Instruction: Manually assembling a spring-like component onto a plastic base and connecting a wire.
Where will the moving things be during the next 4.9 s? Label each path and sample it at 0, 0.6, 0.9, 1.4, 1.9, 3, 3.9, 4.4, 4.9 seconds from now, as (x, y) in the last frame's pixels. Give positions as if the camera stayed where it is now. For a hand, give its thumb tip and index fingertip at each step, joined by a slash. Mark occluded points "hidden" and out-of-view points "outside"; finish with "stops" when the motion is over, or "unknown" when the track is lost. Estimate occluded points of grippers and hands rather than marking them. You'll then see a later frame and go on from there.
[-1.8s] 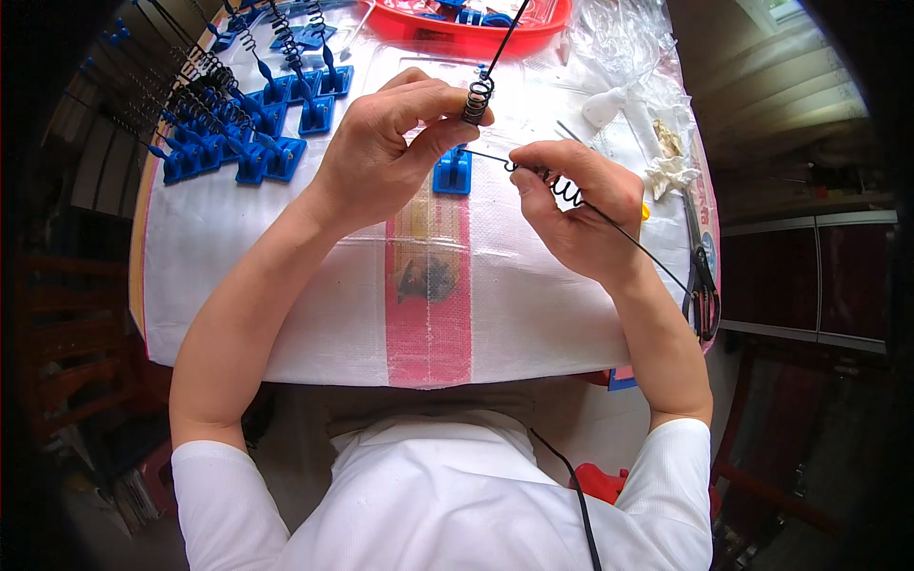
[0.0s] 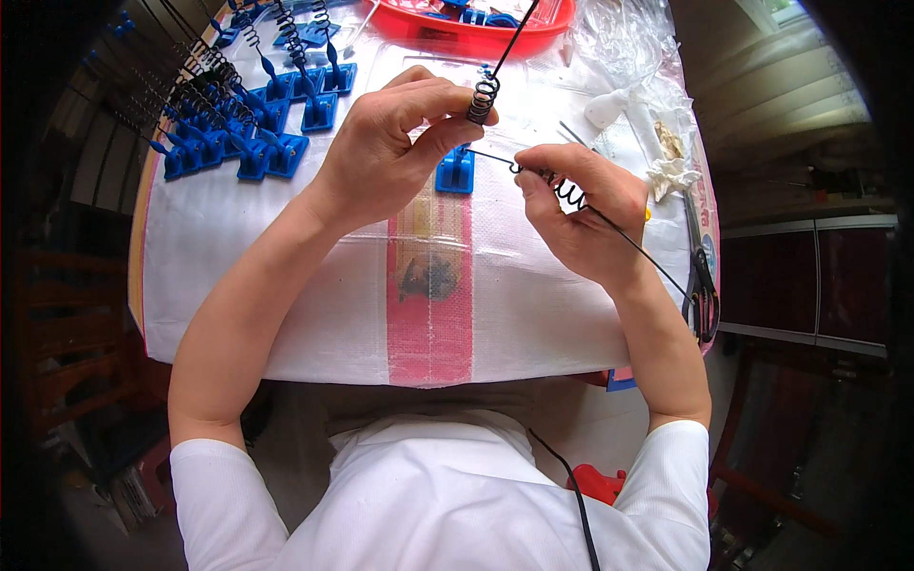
bare black coiled wire: (570, 191) (567, 187) (572, 187) (549, 223) (538, 265) (535, 264) (600, 279) (589, 200) hidden
right hand: (525, 177)/(527, 159) (521, 175)/(523, 155) (527, 172)/(528, 154) (513, 199)/(514, 181) (493, 216)/(493, 191) (491, 215)/(491, 193) (559, 221)/(571, 213) (596, 181)/(572, 159) (496, 149)/(512, 121)

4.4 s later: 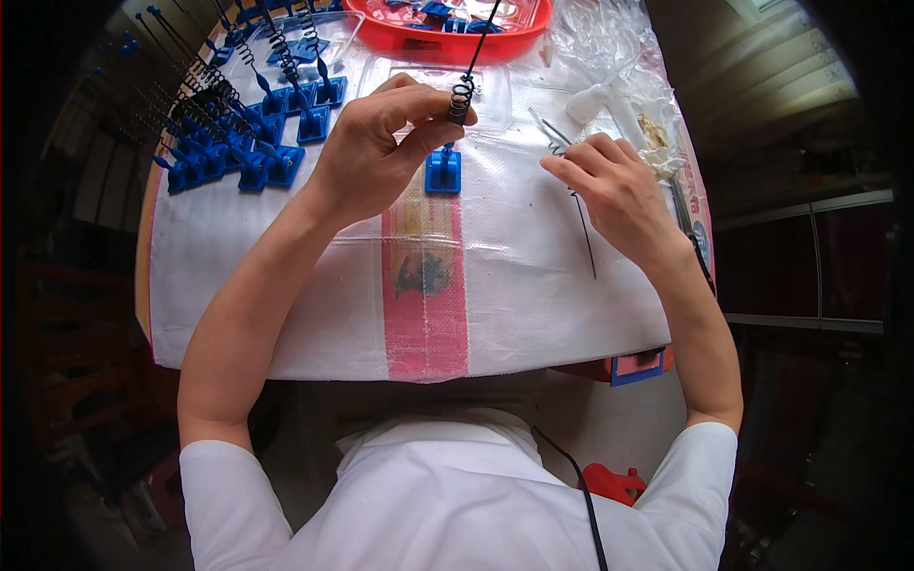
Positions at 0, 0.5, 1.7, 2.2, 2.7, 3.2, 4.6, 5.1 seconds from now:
black coiled antenna with blue plastic base: (460, 101) (458, 104) (467, 100) (472, 98) (473, 97) (480, 91) (534, 77) (561, 94)
left hand: (456, 130)/(468, 122) (455, 131)/(470, 120) (457, 129)/(470, 108) (460, 128)/(475, 109) (464, 126)/(477, 108) (411, 119)/(446, 78) (472, 147)/(484, 136) (478, 163)/(484, 151)
right hand: (580, 175)/(555, 155) (480, 149)/(492, 121) (449, 136)/(456, 122) (453, 139)/(454, 131) (455, 135)/(455, 128) (466, 125)/(467, 118) (500, 116)/(498, 108) (518, 133)/(514, 115)

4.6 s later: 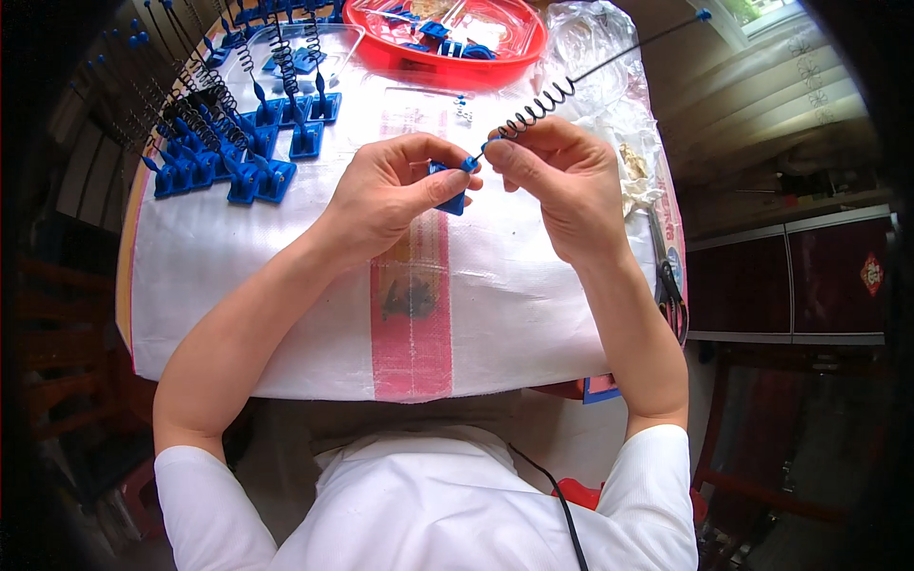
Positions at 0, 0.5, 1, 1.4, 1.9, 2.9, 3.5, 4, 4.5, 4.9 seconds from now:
black coiled antenna with blue plastic base: (531, 113) (555, 130) (558, 136) (556, 139) (556, 140) (560, 140) (560, 140) (559, 140) (562, 143) (566, 149)
left hand: (466, 177)/(476, 165) (470, 192)/(476, 180) stops
right hand: (498, 151)/(495, 142) (513, 167)/(509, 149) (502, 175)/(497, 153) (503, 180)/(496, 157) (504, 183)/(498, 157) (506, 185)/(494, 167) (504, 186)/(494, 166) (502, 187)/(493, 166) (492, 195)/(492, 169) (485, 202)/(488, 165)

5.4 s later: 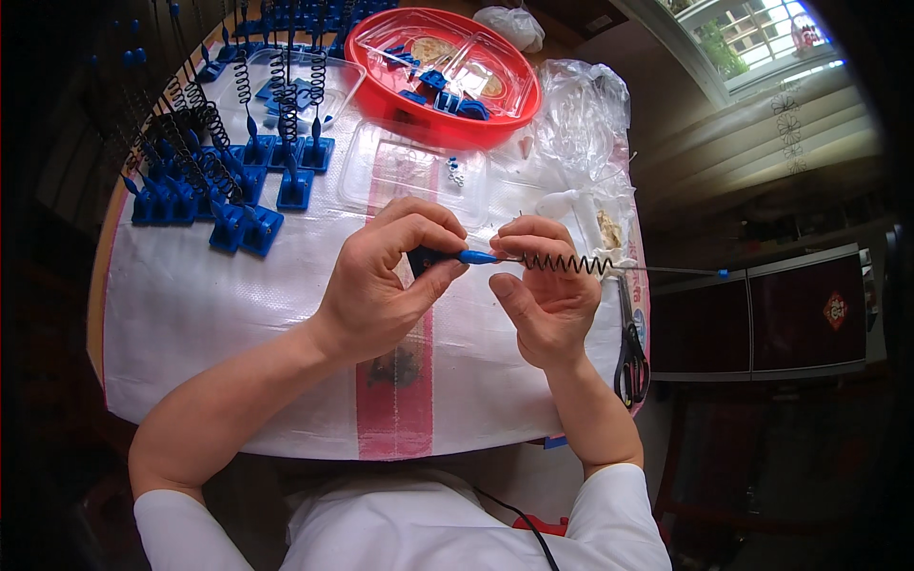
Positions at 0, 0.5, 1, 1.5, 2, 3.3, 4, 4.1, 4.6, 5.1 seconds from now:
black coiled antenna with blue plastic base: (560, 263) (561, 274) (566, 254) (556, 221) (532, 203) (537, 216) (541, 217) (538, 219) (542, 226) (546, 234)
left hand: (458, 270)/(463, 253) (459, 270)/(462, 254) (464, 279)/(468, 261) (469, 277)/(484, 279) (466, 270)/(481, 289) (464, 271)/(474, 286) (468, 273)/(474, 283) (470, 276)/(471, 280) (465, 273)/(465, 272) (456, 273)/(461, 258)
right hand: (487, 287)/(506, 241) (487, 283)/(503, 255) (507, 292)/(506, 229) (524, 264)/(497, 228) (511, 252)/(480, 233) (490, 266)/(474, 253) (492, 268)/(475, 253) (493, 270)/(477, 250) (489, 268)/(485, 237) (487, 266)/(486, 243)

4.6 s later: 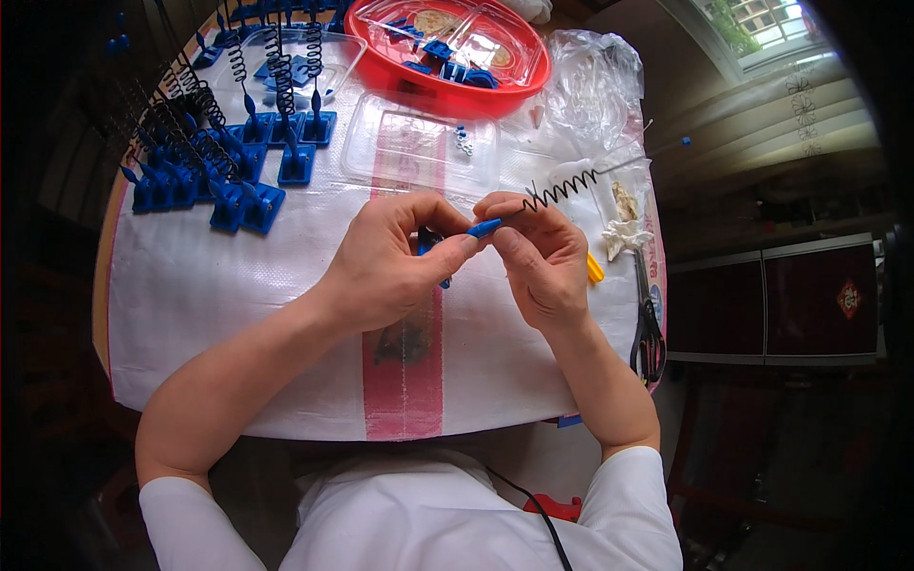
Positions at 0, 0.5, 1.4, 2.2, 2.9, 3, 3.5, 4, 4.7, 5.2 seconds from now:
black coiled antenna with blue plastic base: (554, 193) (559, 201) (511, 170) (506, 167) (511, 168) (514, 169) (514, 170) (514, 166) (522, 173) (520, 164)
left hand: (473, 243)/(474, 242) (464, 243)/(469, 228) (470, 248)/(476, 253) (471, 249)/(471, 250) (466, 247)/(466, 244) (468, 246)/(467, 244) (466, 240)/(467, 245) (467, 240)/(468, 243) (468, 237)/(462, 231) (459, 220)/(471, 233)
right hand: (498, 238)/(494, 205) (496, 236)/(495, 212) (498, 223)/(477, 209) (487, 224)/(469, 208) (486, 221)/(472, 208) (485, 222)/(472, 211) (483, 222)/(473, 212) (480, 223)/(472, 214) (481, 219)/(469, 206) (489, 208)/(475, 197)

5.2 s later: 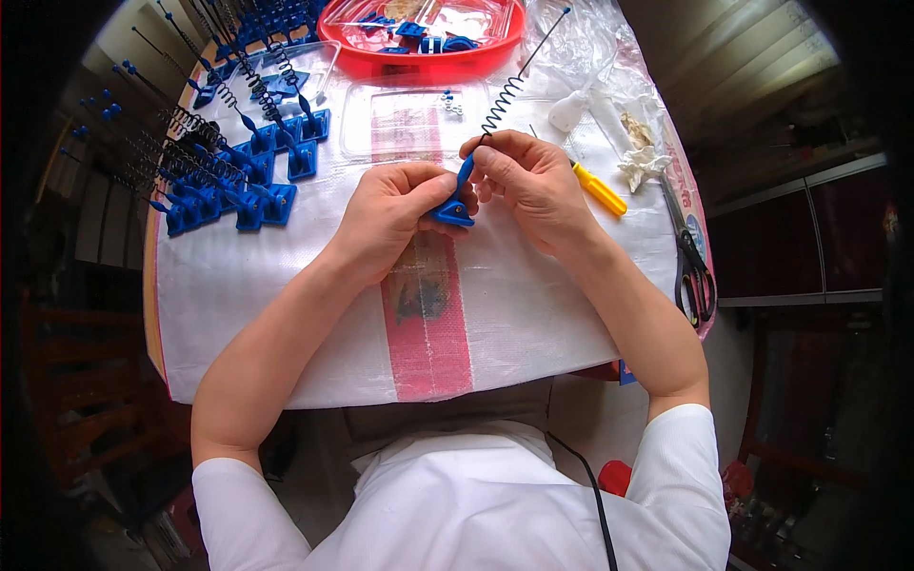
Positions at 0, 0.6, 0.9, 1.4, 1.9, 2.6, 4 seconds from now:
black coiled antenna with blue plastic base: (500, 108) (474, 98) (470, 92) (464, 92) (464, 93) (457, 95) (492, 108)

